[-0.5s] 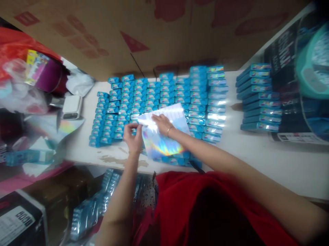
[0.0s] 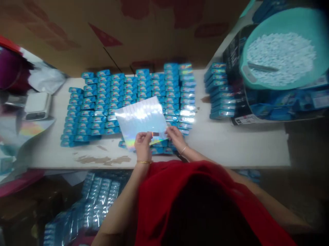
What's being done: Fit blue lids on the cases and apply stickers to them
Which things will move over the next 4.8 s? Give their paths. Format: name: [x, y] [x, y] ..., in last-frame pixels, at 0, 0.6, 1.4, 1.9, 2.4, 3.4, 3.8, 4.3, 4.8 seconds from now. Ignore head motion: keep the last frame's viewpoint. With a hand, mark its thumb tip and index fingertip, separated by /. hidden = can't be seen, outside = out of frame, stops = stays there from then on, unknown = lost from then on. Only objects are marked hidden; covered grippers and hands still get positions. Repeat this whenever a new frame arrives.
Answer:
holographic sticker strip: [158, 134] [183, 140] [183, 138] [185, 126] hidden hidden hidden hidden hidden
holographic sticker strip: hidden hidden hidden hidden hidden [118, 121] [133, 138] [182, 153] [184, 148]
left hand: [150, 132]/[147, 135] [178, 138]/[176, 141] [174, 141]/[176, 136] [138, 120]/[140, 116] [120, 112]/[122, 111] [118, 122]/[118, 123] [130, 137]/[126, 140] [175, 150]/[171, 150] [176, 144]/[175, 146]
right hand: [166, 129]/[166, 132] [190, 140]/[190, 142] [190, 140]/[187, 138] [179, 132]/[178, 135] [132, 118]/[128, 113] [132, 119]/[127, 114] [142, 135]/[144, 139] [193, 147]/[187, 152] [188, 146]/[189, 150]

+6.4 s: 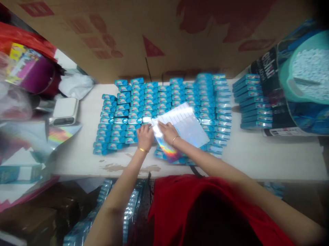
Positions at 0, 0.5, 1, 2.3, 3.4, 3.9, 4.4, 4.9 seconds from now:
holographic sticker strip: hidden [185, 162] [220, 165] hidden hidden hidden hidden hidden
left hand: [154, 131]/[155, 130] [182, 158]/[177, 159] [213, 163]/[211, 165] [211, 161]/[222, 145] [250, 138]/[250, 130] [228, 101]/[215, 97] [239, 102]/[229, 97] [230, 91]/[218, 81]
right hand: [163, 131]/[157, 126] [192, 157]/[189, 161] [228, 167]/[226, 172] [226, 127]/[230, 116] [233, 111]/[236, 99] [217, 78]/[215, 71] [222, 83]/[220, 76] [236, 94]/[240, 86]

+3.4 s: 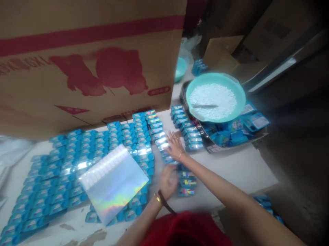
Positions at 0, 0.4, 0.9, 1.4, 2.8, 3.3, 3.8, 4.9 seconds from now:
holographic sticker sheet: [114, 184] [114, 184] [114, 184] [114, 184] [114, 184] [114, 184] [118, 180] [89, 212]
row of blue cases: [166, 149] [167, 149] [173, 146] [172, 144] [177, 148] [180, 148] [178, 142] [178, 142]
left hand: [176, 173]/[176, 163] [159, 136]/[150, 133] [171, 133]/[165, 129] [162, 124]/[152, 118] [170, 152]/[167, 150] [179, 154]/[173, 151] [84, 193]/[83, 194] [37, 222]/[34, 215]
right hand: [163, 145]/[164, 133] [146, 118]/[145, 112] [152, 121]/[151, 115] [166, 127]/[168, 119] [192, 156]/[193, 149] [203, 164]/[199, 160] [134, 165]/[136, 154] [109, 182]/[121, 162]

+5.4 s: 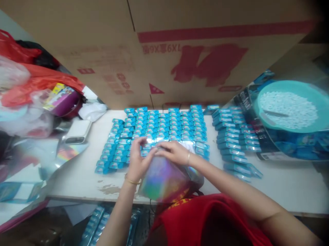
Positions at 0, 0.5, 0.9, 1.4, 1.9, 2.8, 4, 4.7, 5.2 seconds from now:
holographic sticker sheet: [167, 174] [166, 169] [157, 163] [153, 166] [166, 170] [181, 143] [189, 130] [189, 126] [189, 126]
holographic sticker strip: hidden hidden hidden hidden hidden hidden [196, 120] [199, 105] [196, 107]
left hand: [155, 149]/[147, 141] [144, 141]/[144, 144] [119, 141]/[121, 143] [122, 149]/[124, 151] [144, 147]/[144, 149] [184, 128]/[184, 131] [197, 114]/[193, 116] [197, 102]/[197, 103] [195, 103]/[195, 104]
right hand: [155, 153]/[155, 153] [157, 161]/[156, 144] [169, 135]/[174, 122] [173, 143]/[172, 142] [165, 153]/[168, 156] [196, 125]/[198, 130] [210, 115]/[201, 119] [206, 103]/[205, 105] [203, 104]/[202, 106]

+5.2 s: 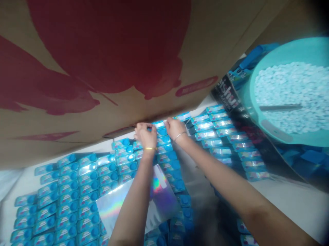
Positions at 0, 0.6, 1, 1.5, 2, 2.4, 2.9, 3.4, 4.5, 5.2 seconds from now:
holographic sticker sheet: [138, 203] [138, 203] [138, 208] [138, 210] [135, 202] [135, 202] [135, 202] [137, 202] [132, 208] [132, 208]
holographic sticker strip: hidden hidden hidden [156, 201] [159, 155] [164, 131] [161, 132] stops
holographic sticker strip: hidden hidden hidden hidden hidden hidden hidden hidden [147, 187] [167, 138]
left hand: [153, 125]/[153, 127] [149, 142]/[151, 134] [147, 178]/[150, 171] [147, 208]/[147, 205] [150, 157]/[147, 159] [155, 133]/[156, 134] [154, 138]/[155, 132] [141, 164]/[143, 158] [133, 199]/[128, 200] [159, 141]/[160, 142]
right hand: [167, 122]/[167, 123] [169, 134]/[165, 129] [156, 172]/[159, 180] [156, 169]/[158, 172] [167, 155]/[170, 163] [172, 129]/[172, 133] [171, 133]/[167, 128] [158, 168]/[153, 161] [162, 186]/[155, 185] [176, 137]/[177, 142]

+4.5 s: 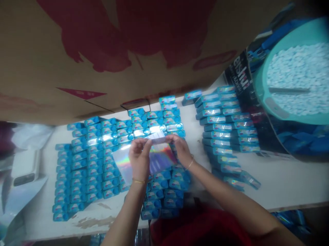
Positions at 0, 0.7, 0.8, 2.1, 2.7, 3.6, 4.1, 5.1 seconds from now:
holographic sticker strip: [159, 140] [176, 111] [176, 112] [171, 113] stops
holographic sticker strip: hidden hidden hidden hidden [146, 149] [179, 118] [176, 119] [173, 121]
left hand: [150, 142]/[146, 143] [170, 111]/[170, 112] [170, 111]/[170, 113] [144, 143]/[146, 140] [138, 155]/[135, 157] [172, 119]/[171, 122] [170, 123]/[173, 118] [145, 156]/[147, 153]
right hand: [172, 138]/[165, 140] [185, 109]/[184, 114] [184, 110]/[183, 114] [157, 147]/[151, 143] [161, 143]/[154, 145] [186, 116]/[186, 119] [187, 120]/[181, 116] [153, 153]/[147, 148]

